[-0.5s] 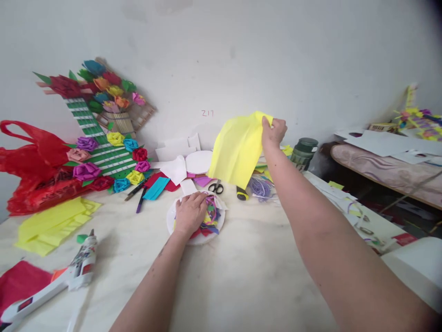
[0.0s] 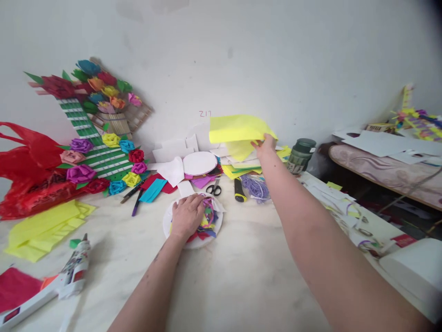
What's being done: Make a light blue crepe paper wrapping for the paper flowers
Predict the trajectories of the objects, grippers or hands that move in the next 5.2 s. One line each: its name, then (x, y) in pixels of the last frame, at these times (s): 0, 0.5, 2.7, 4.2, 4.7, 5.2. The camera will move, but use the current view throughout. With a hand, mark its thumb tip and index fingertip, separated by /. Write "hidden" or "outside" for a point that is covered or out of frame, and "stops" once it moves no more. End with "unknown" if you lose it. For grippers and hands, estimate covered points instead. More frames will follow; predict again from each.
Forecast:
yellow crepe paper sheet: (240, 131) (238, 147) (230, 153) stops
right hand: (263, 136)/(264, 132) (255, 153)/(253, 158) (250, 163)/(247, 164) (253, 168)/(247, 154) (255, 168)/(249, 163) unknown

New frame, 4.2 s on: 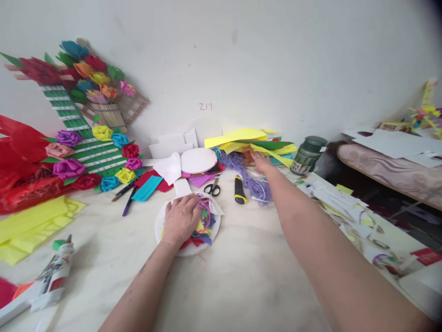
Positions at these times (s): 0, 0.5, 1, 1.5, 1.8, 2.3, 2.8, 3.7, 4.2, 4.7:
light blue crepe paper strip: hidden hidden hidden hidden hidden (264, 150) (233, 127) (233, 181) (232, 181) (227, 182)
left hand: (197, 205)/(202, 198) (198, 204)/(201, 198) (198, 204)/(201, 198) (199, 204)/(201, 197) (198, 204)/(201, 197) (199, 205)/(201, 198) (198, 206)/(201, 199) (198, 206)/(198, 208) (190, 204)/(192, 206) (189, 205)/(192, 207)
right hand: (255, 167)/(250, 152) (257, 167)/(251, 162) unknown

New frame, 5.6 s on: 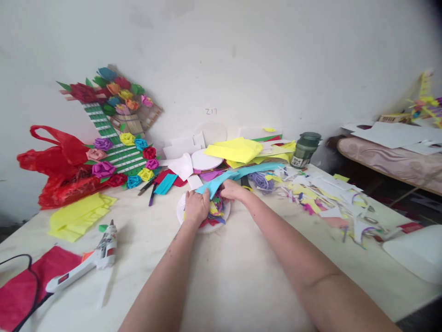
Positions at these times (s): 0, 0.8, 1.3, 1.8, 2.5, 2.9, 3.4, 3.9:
light blue crepe paper strip: (233, 173) (231, 168) (237, 162) (236, 169) (259, 141) (238, 182) (238, 174) (240, 173)
left hand: (208, 191)/(206, 201) (207, 191)/(207, 197) (208, 194)/(208, 199) (210, 190)/(208, 199) (213, 191)/(214, 189) stops
right hand: (222, 197)/(220, 197) (237, 166)/(238, 164) (248, 162)/(248, 161) (247, 156)/(244, 155) (281, 115)/(271, 112) (223, 162)/(225, 161) (227, 169)/(233, 165) (226, 151)/(231, 149)

